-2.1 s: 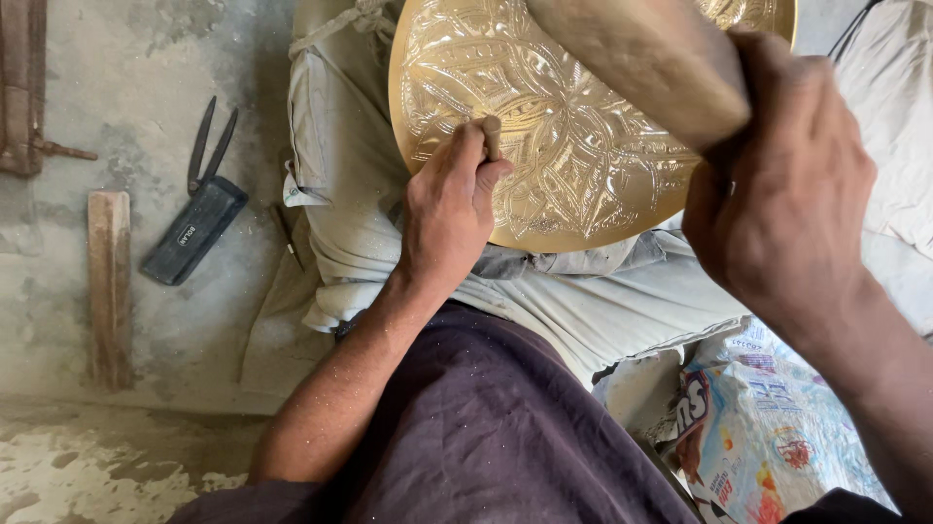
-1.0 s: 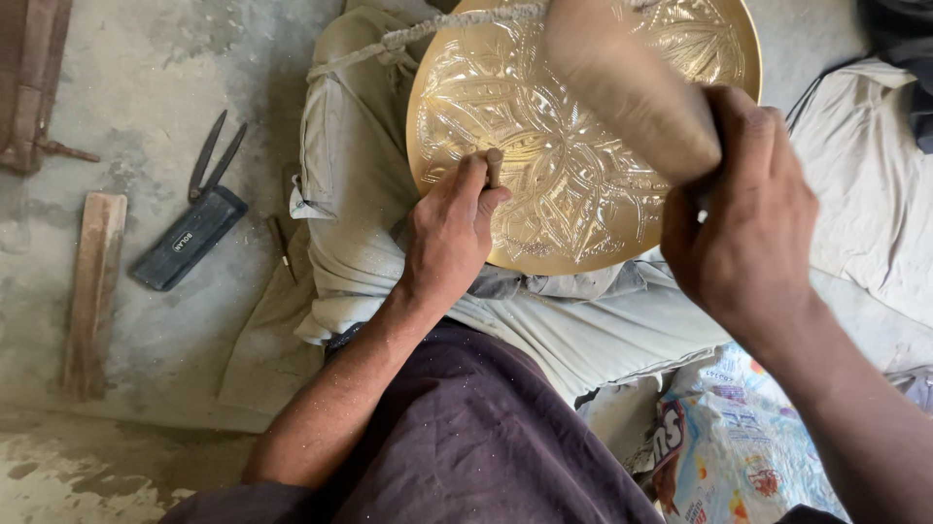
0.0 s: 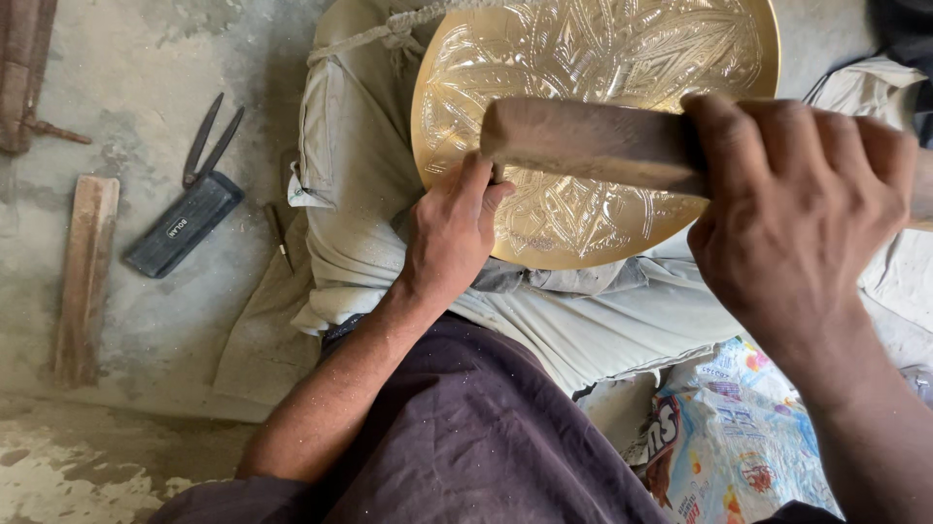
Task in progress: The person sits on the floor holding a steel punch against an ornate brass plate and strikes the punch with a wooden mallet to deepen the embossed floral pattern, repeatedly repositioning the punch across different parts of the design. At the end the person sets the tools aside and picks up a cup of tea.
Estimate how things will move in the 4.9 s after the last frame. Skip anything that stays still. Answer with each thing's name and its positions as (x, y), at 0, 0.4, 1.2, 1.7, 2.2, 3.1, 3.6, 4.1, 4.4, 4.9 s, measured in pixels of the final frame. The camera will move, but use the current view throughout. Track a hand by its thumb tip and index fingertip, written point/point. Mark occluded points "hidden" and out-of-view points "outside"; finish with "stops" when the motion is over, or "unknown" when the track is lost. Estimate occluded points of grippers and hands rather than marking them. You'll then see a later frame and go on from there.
wooden mallet stick: (685, 151) (697, 112) (694, 205) (768, 239) (696, 221) (652, 231) (701, 193) (606, 139) (709, 194) (700, 179)
steel punch: (497, 172) (499, 158) (484, 145) (552, 177) (548, 180) (536, 177) (490, 178) (472, 178) (495, 179) (516, 161)
left hand: (510, 186)/(497, 150) (513, 184)/(496, 156) (503, 169)/(490, 149) (533, 189)/(560, 172) (527, 188)/(550, 176) (512, 182)/(538, 166) (506, 192)/(490, 168) (497, 192)/(470, 189) (507, 195)/(487, 180) (520, 196)/(513, 157)
right hand: (709, 142)/(707, 95) (719, 153)/(730, 87) (744, 227)/(735, 169) (682, 275)/(743, 242) (677, 262)/(711, 215) (673, 256)/(706, 199) (700, 184)/(681, 134) (669, 162)/(670, 96) (701, 170)/(681, 131) (724, 216)/(748, 143)

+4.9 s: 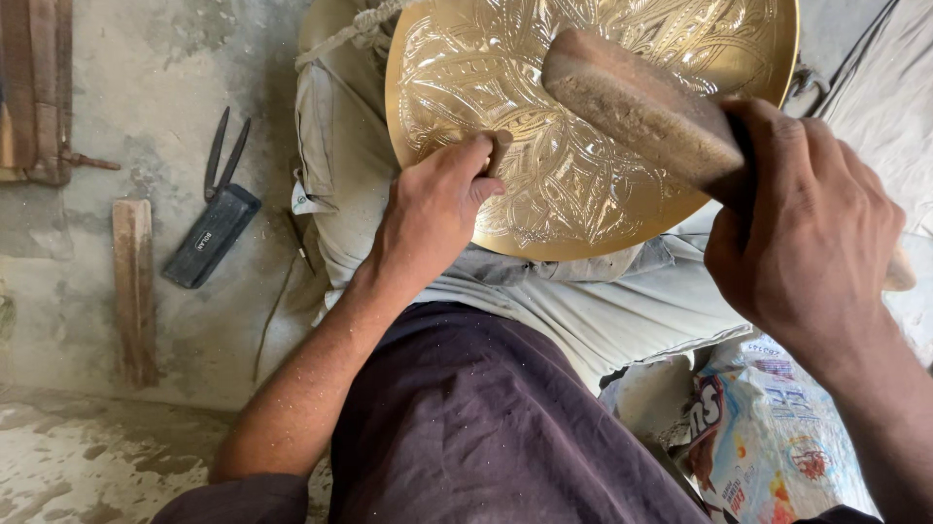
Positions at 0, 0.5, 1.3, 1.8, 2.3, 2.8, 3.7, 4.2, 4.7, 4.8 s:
wooden mallet stick: (707, 148) (655, 120) (679, 104) (678, 154) (691, 114) (666, 124) (828, 230) (583, 338) (627, 333) (619, 338)
steel punch: (497, 148) (495, 150) (489, 153) (492, 156) (493, 156) (499, 159) (333, 151) (316, 37) (306, 68) (308, 70)
ornate brass plate: (576, 109) (576, 109) (576, 109) (576, 109) (576, 109) (576, 109) (576, 109) (557, 119) (561, 132) (558, 130)
left hand: (506, 185)/(492, 145) (497, 183)/(485, 155) (496, 184)/(478, 160) (501, 189)/(481, 162) (500, 191)/(483, 159) (500, 193)/(488, 162) (395, 139)/(373, 127) (349, 80)/(332, 15) (339, 102)/(336, 80) (337, 106)/(330, 81)
right hand: (739, 188)/(761, 100) (711, 164)/(717, 91) (716, 163)/(731, 84) (713, 156)/(723, 98) (709, 161)/(730, 105) (708, 176)/(723, 121) (733, 288)/(788, 260) (627, 255)/(641, 239) (541, 237)/(716, 228) (540, 236)/(712, 236)

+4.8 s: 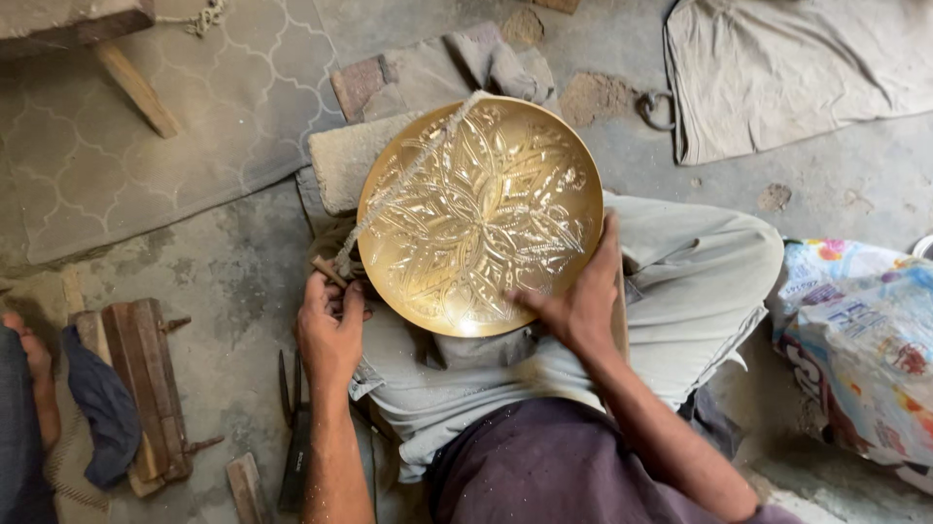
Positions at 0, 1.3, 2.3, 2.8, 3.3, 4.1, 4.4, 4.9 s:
wooden mallet stick: (620, 317) (628, 218) (668, 225) (645, 278) (651, 255) (610, 294) (619, 271) (625, 263)
steel punch: (329, 272) (485, 257) (496, 258) (515, 268) (505, 260) (517, 270) (508, 261) (500, 266)
left hand: (354, 282)/(344, 271) (500, 273)/(490, 246) (501, 276)/(500, 256) (505, 280)/(518, 262) (505, 276)/(505, 256) (502, 281)/(528, 259) (506, 280)/(513, 259) (500, 275)/(507, 256)
right hand: (520, 285)/(622, 215) (642, 261)/(652, 204) (639, 280)/(658, 235) (635, 313)/(643, 268) (640, 296)/(655, 253) (629, 317)/(641, 275) (642, 303)/(643, 259) (647, 276)/(643, 234)

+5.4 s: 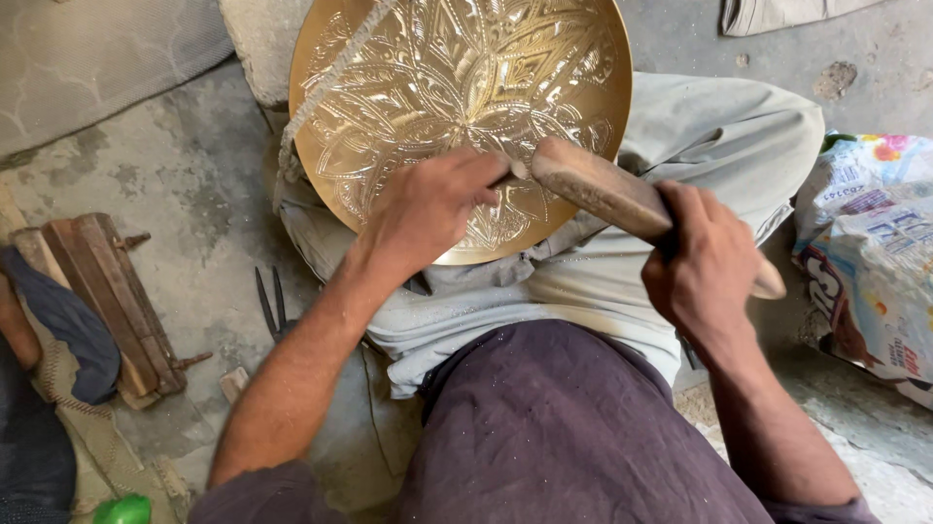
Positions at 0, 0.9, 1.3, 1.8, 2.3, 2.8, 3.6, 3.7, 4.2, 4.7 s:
wooden mallet stick: (639, 208) (597, 115) (668, 131) (658, 207) (636, 260) (626, 251) (649, 144) (655, 115) (661, 147) (683, 181)
steel punch: (509, 175) (453, 178) (463, 186) (502, 194) (531, 216) (517, 205) (466, 175) (464, 175) (490, 179) (512, 190)
left hand: (491, 181)/(501, 165) (477, 187)/(460, 183) (486, 192)/(463, 185) (492, 200)/(507, 181) (509, 212)/(531, 212) (505, 209)/(522, 198) (489, 199)/(471, 158) (488, 200)/(469, 160) (494, 199)/(495, 173) (478, 195)/(515, 178)
right hand: (673, 232)/(669, 187) (625, 102)/(604, 64) (631, 121)/(623, 85) (671, 222)/(678, 166) (648, 290)/(664, 242) (650, 275)/(669, 223) (673, 168)/(682, 112) (662, 158)/(679, 97) (679, 172)/(676, 117) (664, 221)/(672, 176)

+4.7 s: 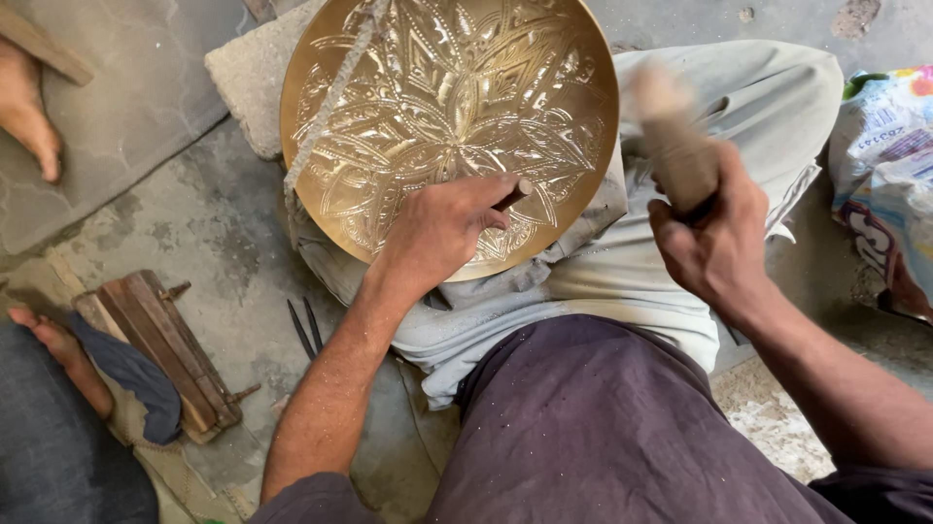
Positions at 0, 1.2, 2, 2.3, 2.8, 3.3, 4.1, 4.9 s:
wooden mallet stick: (682, 160) (636, 183) (679, 149) (638, 164) (659, 109) (652, 79) (648, 125) (716, 194)
steel punch: (513, 195) (511, 201) (512, 195) (502, 194) (453, 188) (458, 194) (476, 187) (542, 206)
left hand: (482, 204)/(515, 183) (477, 207)/(511, 187) (487, 207)/(512, 182) (490, 207)/(510, 184) (479, 193)/(461, 184) (481, 199)/(465, 195) (493, 199)/(482, 178) (503, 201)/(543, 202)
right hand: (669, 202)/(670, 157) (669, 212)/(660, 158) (660, 209)/(665, 160) (675, 197)/(667, 143) (689, 154)/(680, 99) (608, 81)/(590, 42) (660, 121)/(636, 78) (669, 240)/(696, 196)

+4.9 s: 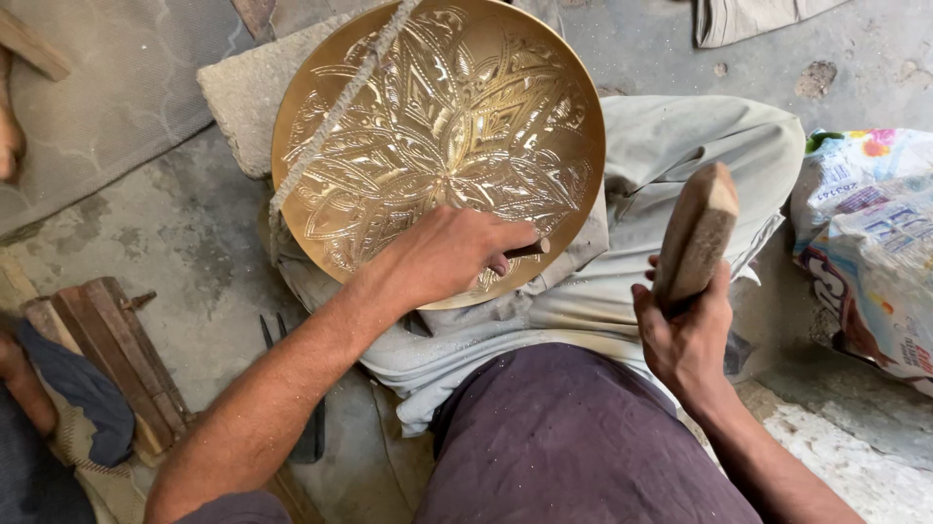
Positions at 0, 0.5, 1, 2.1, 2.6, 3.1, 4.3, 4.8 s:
wooden mallet stick: (691, 247) (638, 202) (625, 145) hidden hidden hidden (631, 155) (636, 170)
steel punch: (528, 249) (490, 233) (473, 220) (477, 198) (465, 204) (461, 215) (507, 213) (504, 212)
left hand: (490, 241)/(529, 245) (486, 247)/(491, 228) (494, 249)/(481, 220) (491, 195)/(481, 180) (486, 200)/(464, 195) (487, 220)/(469, 207) (519, 234)/(500, 212) (519, 226)/(505, 210)
right hand: (646, 288)/(673, 248) (650, 241)/(649, 185) (639, 192)/(636, 129) unknown

